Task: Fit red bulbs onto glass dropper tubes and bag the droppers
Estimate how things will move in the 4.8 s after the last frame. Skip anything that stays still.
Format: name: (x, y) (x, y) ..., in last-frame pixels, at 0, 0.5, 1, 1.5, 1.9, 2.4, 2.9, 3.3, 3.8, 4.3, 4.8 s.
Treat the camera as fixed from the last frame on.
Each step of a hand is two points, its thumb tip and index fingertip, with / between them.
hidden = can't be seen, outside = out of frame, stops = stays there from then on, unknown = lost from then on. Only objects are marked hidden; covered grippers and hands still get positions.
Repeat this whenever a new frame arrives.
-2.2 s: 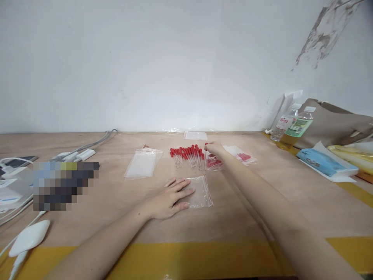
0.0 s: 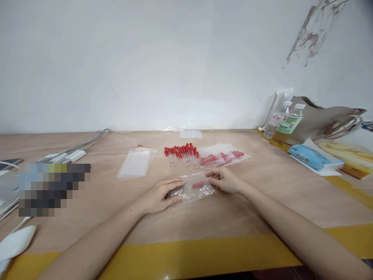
glass dropper with red bulb: hidden (199, 157) (198, 157) (217, 168) (217, 167) (200, 182) (191, 186) stops
glass dropper with red bulb: hidden hidden hidden hidden hidden hidden hidden (195, 157) (195, 157) (200, 160) (217, 152)
right hand: (207, 179)/(204, 180) (198, 156)/(197, 157) (194, 153)/(198, 151) (222, 156)/(228, 157) (221, 161)/(228, 161) (204, 179)/(208, 179) (205, 160)/(205, 158) (214, 158)/(212, 161) (197, 153)/(198, 152) (194, 154)/(197, 154) (213, 141)/(216, 140)

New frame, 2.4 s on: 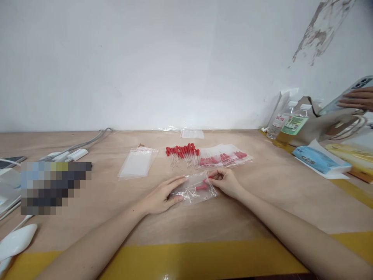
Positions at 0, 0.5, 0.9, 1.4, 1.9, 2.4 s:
glass dropper with red bulb: (202, 183) (193, 187) stops
glass dropper with red bulb: hidden hidden (196, 157) (197, 157) (202, 160) (219, 153)
right hand: (206, 180)/(209, 180) (207, 161)/(207, 159) (216, 158)/(214, 162) (198, 153)/(200, 152) (196, 154)/(199, 154) (216, 141)/(218, 140)

